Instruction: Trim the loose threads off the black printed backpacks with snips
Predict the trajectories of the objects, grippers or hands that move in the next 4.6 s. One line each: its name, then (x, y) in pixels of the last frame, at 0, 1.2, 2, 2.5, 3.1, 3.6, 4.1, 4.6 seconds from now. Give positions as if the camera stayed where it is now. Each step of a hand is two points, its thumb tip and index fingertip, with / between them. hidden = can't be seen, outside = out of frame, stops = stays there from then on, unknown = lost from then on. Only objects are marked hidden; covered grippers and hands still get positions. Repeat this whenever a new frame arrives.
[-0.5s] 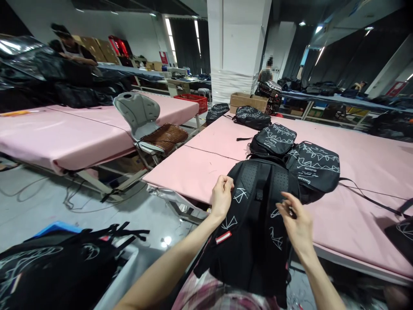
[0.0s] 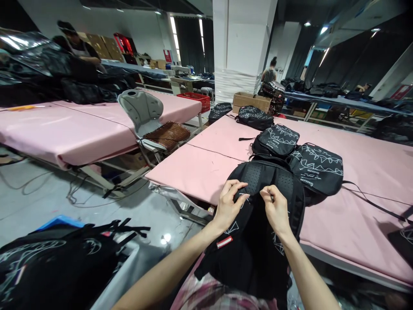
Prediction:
black backpack with white print: (258, 228) (257, 230) (256, 230) (256, 227) (260, 225) (260, 222) (259, 222) (256, 213)
small thread snips: (271, 198) (261, 194) (266, 186) (255, 200) (268, 209) (279, 216) (270, 208) (310, 241)
left hand: (247, 195)/(248, 186) (238, 184)/(238, 189) (232, 182)/(237, 192) (245, 194)/(243, 195) (246, 191)/(241, 198) (247, 188)/(242, 197) (248, 197)/(249, 188) (233, 214)/(235, 224)
right hand: (264, 191)/(263, 198) (261, 196)/(264, 191) (268, 190)/(269, 189) (261, 196)/(257, 197) (285, 215)/(279, 220) (275, 212)/(271, 203) (261, 205)/(258, 209) (300, 234)/(295, 228)

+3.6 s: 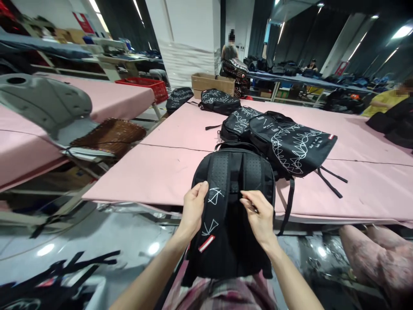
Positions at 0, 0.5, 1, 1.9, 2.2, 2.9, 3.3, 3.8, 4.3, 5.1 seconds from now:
black backpack with white print: (231, 215) (230, 215) (230, 203) (226, 225) (225, 225) (225, 206) (227, 198) (229, 200) (229, 201) (232, 209)
small thread snips: (249, 203) (240, 197) (282, 214) (279, 193) (267, 196) (266, 173) (267, 174) (275, 184) (274, 185) (278, 186)
left hand: (211, 183)/(208, 194) (215, 192)/(215, 182) (204, 212)/(210, 221) (188, 192)/(195, 187) (208, 209)/(211, 205) (221, 146)/(222, 143) (256, 154)/(256, 156) (260, 163)/(251, 163) (259, 163)/(254, 164) (226, 184)/(233, 169)
right hand: (245, 200)/(240, 193) (230, 196)/(228, 202) (273, 211)/(270, 206) (265, 197)/(266, 196) (255, 199)/(256, 200) (258, 171)/(255, 178) (259, 177)/(258, 182) (270, 184)/(269, 191) (268, 184)/(266, 189) (268, 186)/(270, 191)

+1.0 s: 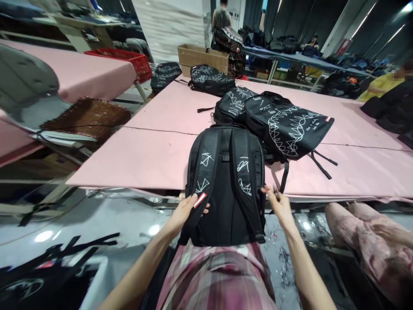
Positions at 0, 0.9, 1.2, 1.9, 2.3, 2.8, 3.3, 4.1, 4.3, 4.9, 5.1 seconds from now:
black backpack with white print: (225, 185) (222, 205) (221, 205) (220, 188) (222, 181) (224, 183) (225, 184) (227, 191) (225, 194) (221, 197) (219, 198)
small thread snips: (276, 194) (275, 174) (262, 178) (262, 156) (262, 158) (269, 166) (269, 168) (273, 169) (272, 170) (271, 171) (269, 172)
left hand: (199, 194)/(205, 203) (179, 173)/(187, 168) (203, 191)/(206, 187) (215, 127)/(215, 124) (252, 137)/(252, 139) (255, 146)/(246, 147) (254, 147)/(249, 147) (221, 167)/(228, 152) (180, 150)/(174, 148) (188, 136)/(194, 143) (189, 134)/(193, 142)
right hand: (268, 191)/(264, 187) (261, 177)/(262, 178) (250, 180)/(252, 182) (254, 154)/(251, 161) (254, 161)/(253, 166) (265, 167)/(263, 174) (263, 167)/(261, 172) (263, 169)/(264, 174) (262, 171)/(263, 174) (261, 171)/(263, 174) (259, 174)/(262, 175)

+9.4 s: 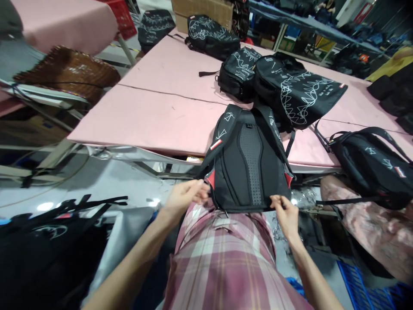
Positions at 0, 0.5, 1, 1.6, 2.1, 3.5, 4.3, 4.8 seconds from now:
black backpack with white print: (250, 161) (250, 161) (242, 141) (236, 158) (231, 156) (230, 155) (235, 153) (235, 160)
small thread snips: (261, 204) (299, 192) (295, 163) (269, 171) (228, 149) (227, 129) (242, 137) (252, 145)
left hand: (210, 185)/(211, 186) (238, 189)/(235, 181) (221, 144)/(224, 147) (215, 165)/(215, 166) (205, 144)/(208, 142) (205, 115)/(208, 115) unknown
right hand: (272, 201)/(269, 202) (293, 188)/(290, 189) (286, 160)/(284, 165) (262, 168)/(260, 170) (230, 150)/(231, 149) (232, 126)/(231, 128) (245, 132)/(248, 138) (257, 142)/(252, 146)

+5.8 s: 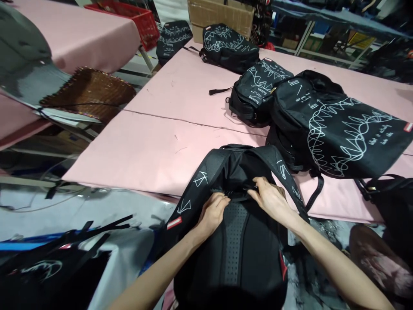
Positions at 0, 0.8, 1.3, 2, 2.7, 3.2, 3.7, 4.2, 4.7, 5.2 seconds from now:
black backpack with white print: (234, 231) (230, 226) (230, 226) (233, 216) (260, 238) (291, 221) (225, 245) (210, 242) (201, 226) (203, 223)
small thread snips: (251, 187) hidden hidden (318, 272) (365, 261) (396, 245) outside (262, 242) (208, 229) (219, 226)
left hand: (227, 203)/(233, 202) (225, 202)/(231, 201) (225, 201)/(231, 199) (203, 247)/(210, 230) (157, 278)/(174, 228) (159, 294)/(193, 216) (156, 276)/(187, 227) outside unknown
right hand: (250, 193)/(252, 183) (241, 190)/(241, 192) (241, 186)/(241, 188) (307, 263)/(301, 260) (346, 255)/(332, 239) (369, 232)/(361, 216) outside/(368, 218) (175, 248)/(167, 249) (201, 232)/(199, 237) (209, 230)/(206, 225)

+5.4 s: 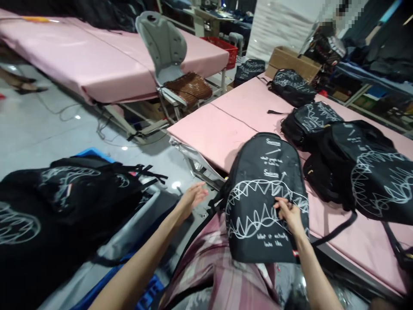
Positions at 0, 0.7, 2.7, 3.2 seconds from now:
black backpack with white print: (266, 200) (273, 207) hidden (224, 151)
small thread snips: (288, 205) (302, 212) (299, 169) (268, 150)
left hand: (208, 191)/(211, 191) (220, 202)/(222, 203) unknown
right hand: (280, 201)/(276, 199) (293, 208)/(291, 206) (286, 166)/(283, 167) (266, 147)/(263, 152)

